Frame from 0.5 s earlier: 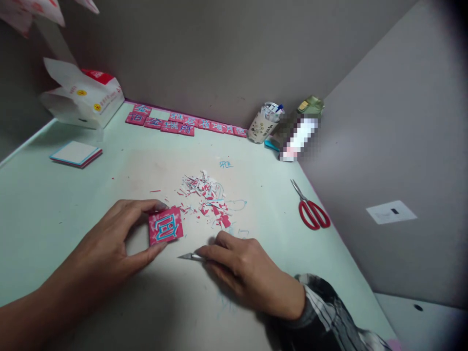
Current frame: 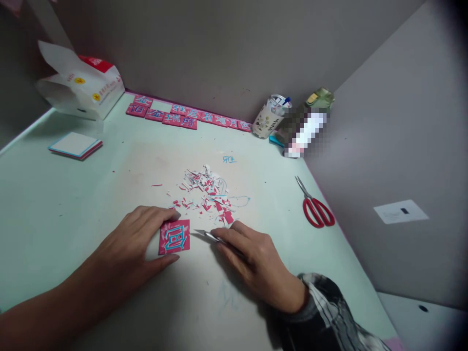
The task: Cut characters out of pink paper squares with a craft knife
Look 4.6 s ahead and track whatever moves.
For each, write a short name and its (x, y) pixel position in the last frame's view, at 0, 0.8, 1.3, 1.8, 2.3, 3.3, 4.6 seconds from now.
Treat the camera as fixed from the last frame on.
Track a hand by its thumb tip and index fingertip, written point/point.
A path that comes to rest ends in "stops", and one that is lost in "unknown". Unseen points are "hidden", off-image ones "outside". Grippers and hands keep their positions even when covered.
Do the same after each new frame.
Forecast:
silver craft knife: (217, 240) (208, 240) (206, 241) (204, 241) (204, 242) (204, 239) (212, 230)
right hand: (221, 244)/(210, 235) (211, 244)/(201, 238) (210, 245)/(200, 237) (211, 246)/(200, 238) (215, 244)/(202, 243) (216, 245)/(201, 239) (217, 235)/(208, 227)

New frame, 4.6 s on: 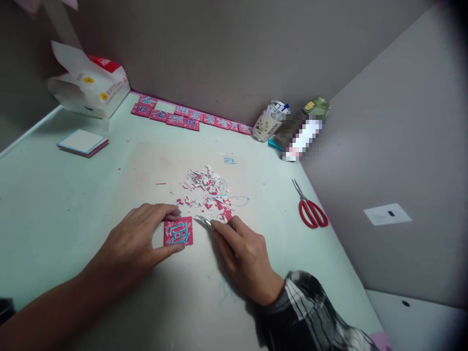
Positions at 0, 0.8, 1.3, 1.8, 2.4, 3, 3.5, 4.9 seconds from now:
silver craft knife: (214, 227) (209, 236) (211, 227) (222, 222) (218, 237) (212, 242) stops
right hand: (218, 232)/(210, 224) (216, 238)/(206, 240) (214, 231)/(205, 228) (225, 225)/(216, 219) (222, 242)/(212, 233) (220, 247)/(210, 240) (216, 250)/(209, 245) (213, 245)/(207, 245)

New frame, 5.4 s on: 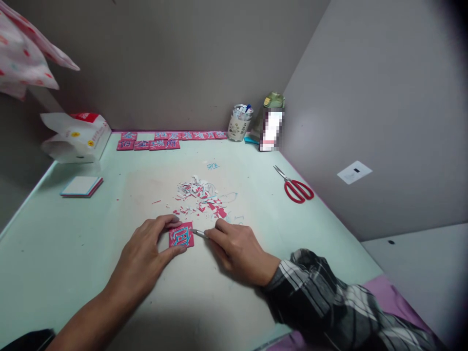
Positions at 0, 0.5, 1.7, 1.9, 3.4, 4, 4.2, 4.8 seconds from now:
silver craft knife: (209, 238) (209, 238) (211, 230) (213, 226) (211, 242) stops
right hand: (213, 241)/(209, 243) (214, 242)/(209, 245) (214, 233)/(208, 232) (216, 232)/(210, 232) (214, 244)/(207, 243) stops

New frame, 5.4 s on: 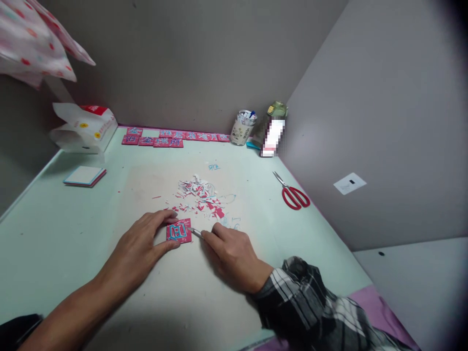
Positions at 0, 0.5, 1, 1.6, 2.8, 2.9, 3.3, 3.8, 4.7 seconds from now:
silver craft knife: (206, 239) (206, 235) (206, 236) (204, 235) (206, 236) (205, 233) (203, 229) (206, 226) (204, 240)
right hand: (209, 241)/(205, 244) (208, 238)/(203, 241) (207, 239)/(204, 242) (206, 238)/(202, 241) (206, 238)/(202, 242) (206, 235)/(203, 240) (205, 232)/(202, 236) (208, 229)/(203, 231) (206, 241)/(200, 242)

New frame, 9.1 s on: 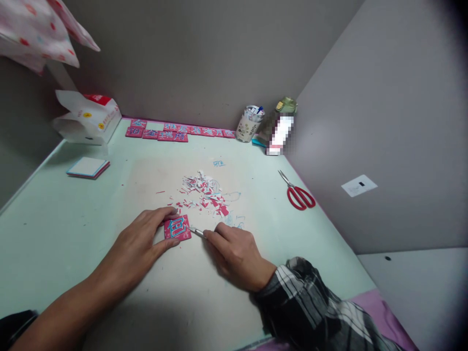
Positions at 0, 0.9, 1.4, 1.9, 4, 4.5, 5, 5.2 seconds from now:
pink paper square with blue character: (178, 228) (177, 228) (177, 229) (178, 229) (156, 124) (155, 126) (155, 126) hidden
silver craft knife: (208, 237) (206, 236) (211, 225) (207, 218) hidden hidden (216, 201) (236, 202)
pink paper square with blue character: (138, 123) (138, 123) (138, 123) (138, 123) hidden (139, 125) (140, 109) (176, 143)
left hand: (179, 232)/(175, 212) (179, 232)/(175, 212) (177, 232)/(175, 211) (181, 234)/(180, 207) (159, 125)/(157, 121) (146, 125)/(144, 120) (149, 108)/(148, 105) (176, 136)/(181, 130)
right hand: (211, 241)/(205, 240) (212, 238)/(207, 243) (216, 233)/(210, 234) (196, 231)/(197, 223) unknown

